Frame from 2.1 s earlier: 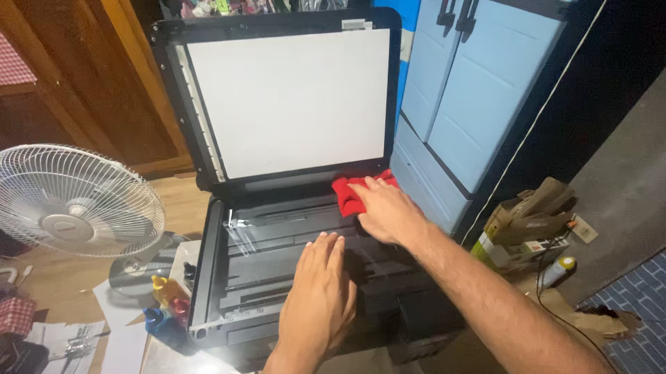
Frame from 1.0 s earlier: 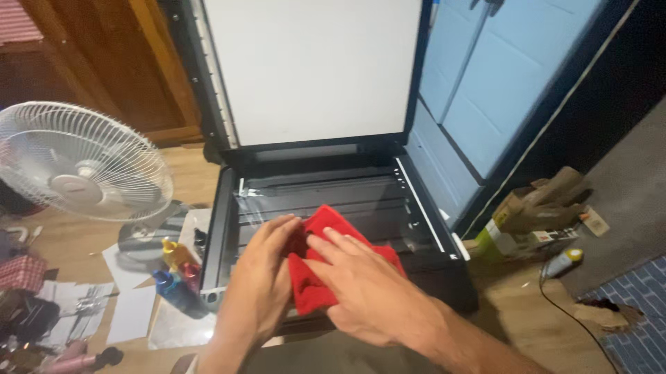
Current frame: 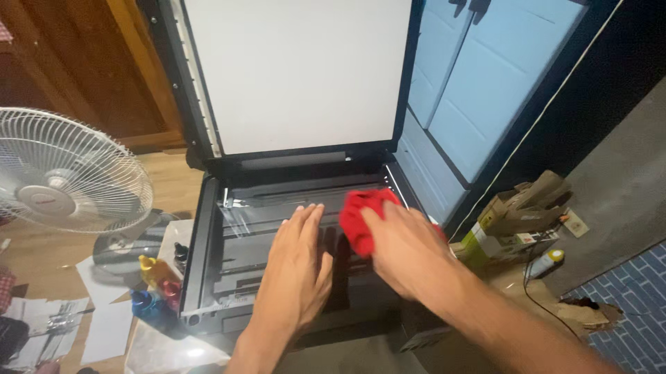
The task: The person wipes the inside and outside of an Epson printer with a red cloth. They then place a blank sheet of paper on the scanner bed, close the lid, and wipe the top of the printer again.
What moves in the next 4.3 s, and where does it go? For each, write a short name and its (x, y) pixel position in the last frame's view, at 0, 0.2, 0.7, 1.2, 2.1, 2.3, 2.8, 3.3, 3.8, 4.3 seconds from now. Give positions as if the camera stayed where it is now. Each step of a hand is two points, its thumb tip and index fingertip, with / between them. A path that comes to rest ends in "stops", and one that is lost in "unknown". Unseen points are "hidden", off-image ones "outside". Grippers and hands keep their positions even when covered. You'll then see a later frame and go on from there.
red cloth: (375, 220) (415, 239) (386, 178) (368, 172) (222, 195) (215, 204) (207, 223) (211, 192) (261, 229) (296, 264)
left hand: (326, 253)/(317, 206) (338, 253)/(335, 207) (345, 256)/(341, 212) (343, 256)/(335, 212) (183, 290)/(166, 237) (175, 298)/(155, 241) (184, 295)/(152, 236) (201, 292)/(168, 235) (197, 291)/(173, 237) (189, 292)/(174, 239)
right hand: (384, 252)/(377, 227) (415, 265)/(406, 234) (398, 196)/(391, 175) (381, 186)/(377, 172) (235, 213)/(199, 177) (233, 223)/(185, 189) (223, 246)/(183, 216) (217, 211)/(202, 188) (305, 240)/(240, 233) (354, 280)/(269, 271)

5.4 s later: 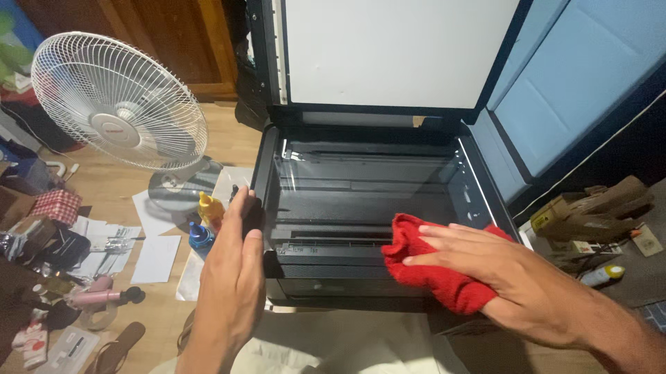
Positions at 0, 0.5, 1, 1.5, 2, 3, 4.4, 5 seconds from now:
red cloth: (442, 262) (314, 263) (280, 203) (380, 230) (473, 220) (432, 152) (395, 225) (452, 234)
left hand: (250, 232)/(243, 190) (250, 272)/(250, 234) (273, 243)/(255, 203) (344, 221)/(341, 191) (450, 243)/(426, 209) (388, 225)/(379, 186) (318, 208)/(317, 182) (349, 233)/(351, 195)
right hand: (490, 300)/(409, 258) (322, 312)/(261, 272) (286, 241)/(263, 199) (362, 283)/(365, 256) (472, 262)/(470, 201) (422, 174)/(422, 133) (439, 260)/(364, 244) (471, 264)/(416, 245)

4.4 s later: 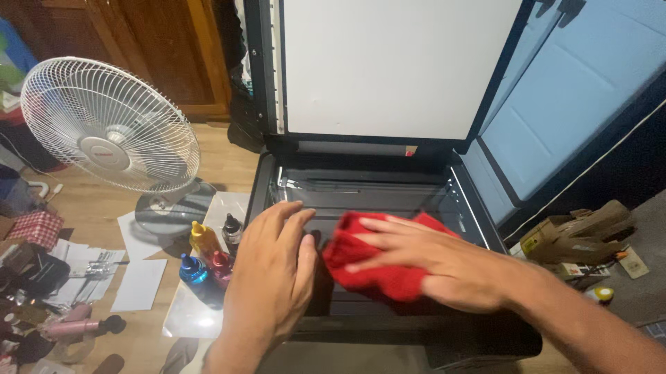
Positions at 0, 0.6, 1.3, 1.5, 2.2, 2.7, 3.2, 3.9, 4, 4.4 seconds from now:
red cloth: (385, 256) (441, 263) (347, 242) (326, 221) (369, 181) (436, 190) (434, 271) (420, 282) (440, 277) (455, 218)
left hand: (309, 239)/(308, 212) (340, 264)/(341, 226) (296, 222)/(297, 198) (291, 219)/(290, 192) (311, 225)/(294, 196) (315, 226)/(297, 198) (313, 227)/(298, 197) (311, 226)/(298, 200) (312, 226)/(300, 200) (343, 244)/(339, 210)
right hand: (429, 291)/(355, 275) (461, 294)/(407, 275) (335, 289)/(308, 257) (300, 261)/(278, 233) (380, 204)/(352, 170) (459, 212)/(430, 180) (450, 317)/(410, 252) (455, 326)/(383, 274) (477, 319)/(402, 267) (491, 249)/(444, 207)

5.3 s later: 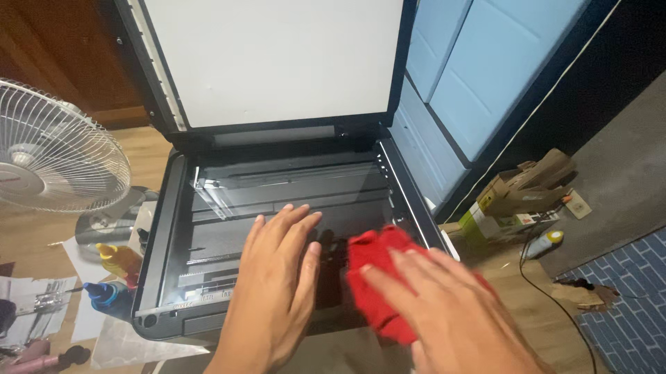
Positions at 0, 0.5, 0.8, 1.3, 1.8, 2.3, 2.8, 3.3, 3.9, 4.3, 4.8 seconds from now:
red cloth: (398, 280) (405, 213) (383, 168) (356, 158) (223, 184) (194, 285) (324, 296) (424, 285) (418, 290) (402, 240) (365, 180)
left hand: (314, 249)/(314, 217) (356, 252)/(358, 213) (352, 256)/(350, 218) (289, 248)/(287, 209) (102, 257)/(113, 223) (95, 272)/(102, 234) (221, 275)/(220, 236) (345, 288)/(341, 248) (328, 281)/(325, 244) (293, 282)/(287, 243) (256, 278)/(246, 237)
right hand: (421, 336)/(374, 267) (398, 241)/(387, 199) (393, 195)/(387, 174) (353, 178)/(337, 143) (219, 210)/(182, 175) (187, 348)/(168, 329) (337, 359)/(265, 307) (430, 344)/(392, 262) (428, 354)/(397, 275) (403, 283)/(384, 220) (361, 203)/(345, 162)

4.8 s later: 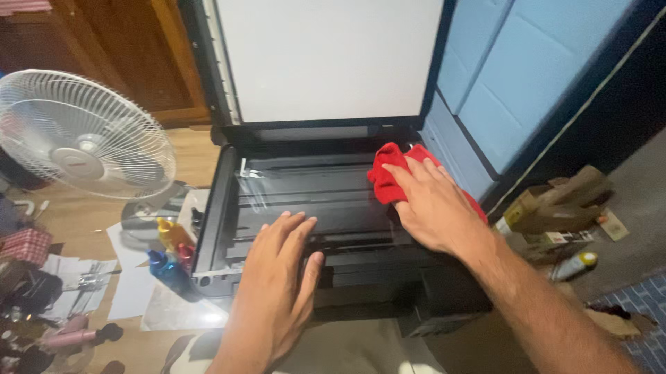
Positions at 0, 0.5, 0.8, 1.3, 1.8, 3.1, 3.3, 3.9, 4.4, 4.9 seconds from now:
red cloth: (410, 181) (333, 161) (281, 165) (253, 173) (272, 216) (310, 170) (327, 163) (316, 20) (262, 78) outside
left hand: (316, 257)/(309, 220) (244, 245)/(232, 211) (227, 249)/(204, 206) (234, 243)/(200, 197) (238, 231)/(212, 193) (263, 143)/(251, 155) (255, 116)/(236, 104) (221, 77)/(182, 56) (182, 78)/(201, 68) (188, 75)/(191, 66)
right hand: (405, 202)/(391, 164) (330, 182)/(313, 149) (275, 184)/(258, 151) (236, 195)/(217, 175) (232, 269)/(230, 241) (317, 185)/(291, 170) (349, 172)/(321, 168) (308, 55)/(286, 31) (252, 120)/(217, 100) (249, 39)/(216, 6)

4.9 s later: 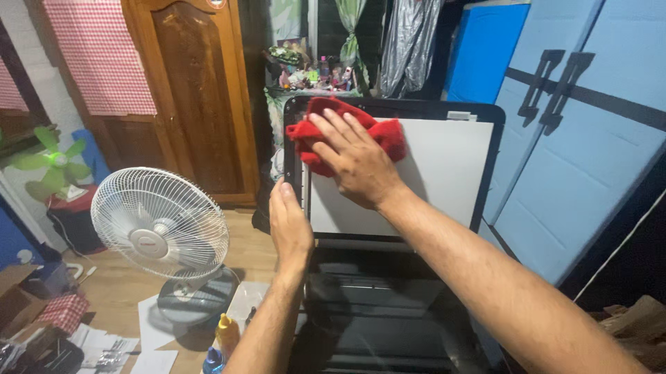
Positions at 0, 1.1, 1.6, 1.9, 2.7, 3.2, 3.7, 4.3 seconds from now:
red cloth: (338, 137) (446, 203) (450, 197) (466, 136) (467, 141) (424, 205) (360, 227) (362, 218)
left hand: (284, 187)/(283, 177) (377, 207)/(364, 178) (388, 215)/(379, 185) (391, 226)/(383, 196) (344, 212)/(328, 184) (341, 212)/(325, 183) (337, 207)/(319, 182) (307, 147)/(277, 123)
right hand: (336, 166)/(317, 145) (446, 233)/(427, 208) (447, 225)/(428, 200) (460, 162)/(453, 123) (467, 167)/(456, 131) (424, 231)/(420, 191) (341, 247)/(340, 224) (380, 243)/(350, 212)

